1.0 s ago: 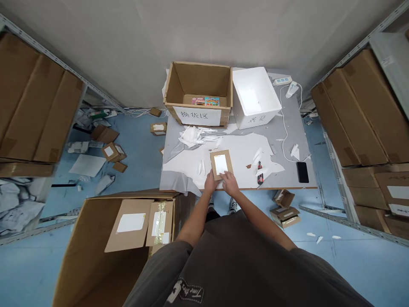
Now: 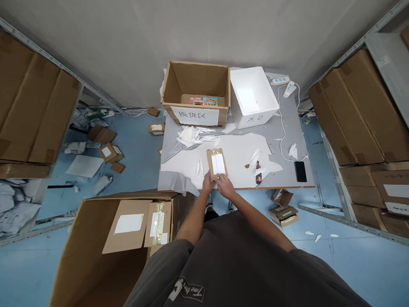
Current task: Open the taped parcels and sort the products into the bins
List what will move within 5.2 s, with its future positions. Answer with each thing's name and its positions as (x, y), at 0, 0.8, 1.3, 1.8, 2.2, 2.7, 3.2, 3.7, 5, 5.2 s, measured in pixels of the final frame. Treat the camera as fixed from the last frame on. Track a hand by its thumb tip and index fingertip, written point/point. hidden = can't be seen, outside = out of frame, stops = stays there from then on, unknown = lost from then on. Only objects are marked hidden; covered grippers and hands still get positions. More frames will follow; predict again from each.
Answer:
left hand: (217, 179)/(212, 168) (216, 179)/(216, 168) (216, 178)/(215, 167) (215, 179)/(214, 168) (217, 178)/(213, 167) (220, 177)/(213, 166) (220, 177)/(214, 166) (216, 178)/(212, 164) (248, 172)/(244, 159) (244, 171)/(240, 159)
right hand: (220, 184)/(212, 175) (231, 179)/(228, 168) (264, 175)/(266, 168) (256, 174)/(259, 174) (289, 172)/(293, 171) (293, 174)/(299, 169) (287, 173)/(294, 167) (270, 167)/(277, 161) (290, 176)/(297, 170) (284, 176)/(289, 169)

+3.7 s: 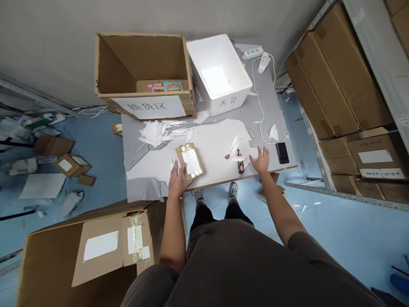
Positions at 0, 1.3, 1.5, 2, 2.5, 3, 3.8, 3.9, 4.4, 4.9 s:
small taped cardboard parcel: (190, 161) (194, 160) (194, 160) (191, 162) (190, 163) (189, 164) (187, 168) (188, 169) (191, 171) (194, 171)
red and black utility knife: (240, 162) (240, 162) (240, 162) (240, 160) (241, 155) (216, 154) (186, 159) (189, 160) (193, 166) (204, 181)
left hand: (192, 179)/(185, 164) (227, 166)/(221, 152) (223, 166)/(216, 153) (196, 177)/(188, 164) (193, 180)/(189, 166) (187, 167)/(183, 149) (190, 171)/(180, 155) (191, 172)/(181, 155) (194, 172)/(185, 157) (194, 173)/(186, 156)
right hand: (251, 156)/(258, 148) (272, 162)/(279, 154) (266, 162)/(271, 155) (240, 166)/(243, 164) (241, 164)/(245, 157) (216, 163)/(217, 153) (190, 169)/(187, 157) (190, 170)/(188, 158) (194, 174)/(192, 161) (207, 189)/(204, 179)

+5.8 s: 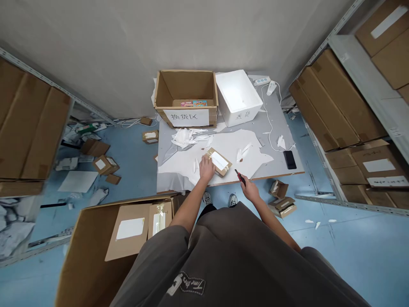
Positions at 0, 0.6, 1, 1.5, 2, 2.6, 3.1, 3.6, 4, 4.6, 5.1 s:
red and black utility knife: (240, 177) (238, 171) (237, 168) (237, 167) (237, 168) (238, 174) (239, 170) (236, 168) (236, 166) (237, 165) (234, 163)
left hand: (215, 168)/(213, 159) (223, 173)/(223, 166) (222, 174)/(224, 165) (222, 174)/(224, 165) (222, 175)/(224, 166) (224, 174)/(223, 164) (222, 167)/(224, 159) (220, 168)/(223, 160) stops
right hand: (242, 183)/(241, 175) (240, 174)/(238, 171) (238, 168)/(235, 167) (238, 167)/(236, 168) (239, 168)/(236, 171) (240, 173)/(237, 175) (240, 172)/(238, 169) (238, 171)/(236, 169) (237, 168)/(236, 166) stops

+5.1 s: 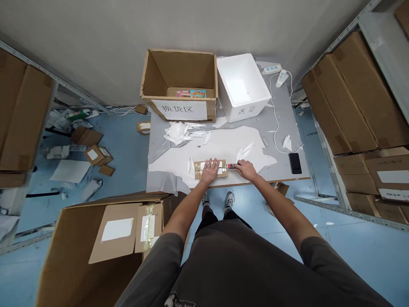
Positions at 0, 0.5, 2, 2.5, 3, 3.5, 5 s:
left hand: (214, 170)/(219, 162) (214, 171)/(219, 160) (215, 169)/(205, 156) (206, 175)/(214, 171) (217, 174)/(217, 163) (216, 175)/(217, 165) (217, 165)/(219, 157)
right hand: (236, 170)/(234, 167) (235, 169)/(233, 166) (237, 166)/(235, 162) (235, 162)/(232, 160) (237, 159)/(236, 163) (229, 164)/(231, 166) (234, 170)/(234, 168)

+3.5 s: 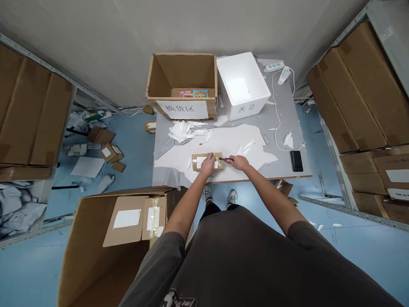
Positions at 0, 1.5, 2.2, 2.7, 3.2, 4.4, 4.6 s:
red and black utility knife: (228, 160) (232, 164) (228, 161) (244, 161) (250, 163) (250, 167) (250, 167)
left hand: (215, 171)/(217, 161) (216, 161)/(218, 154) (214, 165)/(218, 154) (218, 167)/(217, 155) (209, 173)/(211, 155) (207, 164)/(204, 162) unknown
right hand: (228, 160)/(230, 162) (233, 166)/(232, 164) (230, 164)/(230, 162) (244, 163)/(244, 159) (249, 165)/(252, 163) (216, 174)/(221, 162) (215, 175)/(222, 163)

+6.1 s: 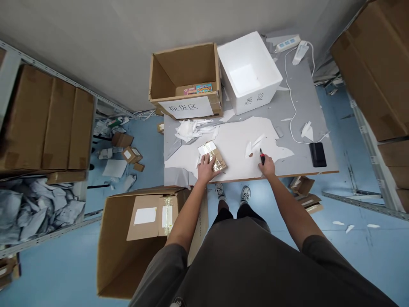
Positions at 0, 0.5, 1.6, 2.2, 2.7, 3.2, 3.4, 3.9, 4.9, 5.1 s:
small taped cardboard parcel: (213, 159) (214, 158) (213, 159) (214, 159) (214, 159) (221, 159) (221, 160) (214, 160) stops
red and black utility knife: (262, 158) (215, 147) hidden (218, 169) (220, 170) (234, 169) (238, 168) (242, 161) (235, 165) (237, 167)
left hand: (222, 171)/(215, 157) (216, 170)/(206, 149) (214, 172)/(204, 149) (214, 170)/(203, 149) (214, 170)/(204, 150) (221, 173)/(226, 162) (221, 167)/(227, 162) (222, 169)/(223, 158) stops
right hand: (260, 163)/(263, 155) (218, 150)/(216, 141) (216, 172)/(216, 164) (225, 180)/(222, 169) (225, 181)/(223, 172) (240, 178)/(235, 170) (244, 176)/(239, 168) (244, 164)/(242, 154) (238, 164)/(237, 166) (238, 167)/(238, 168)

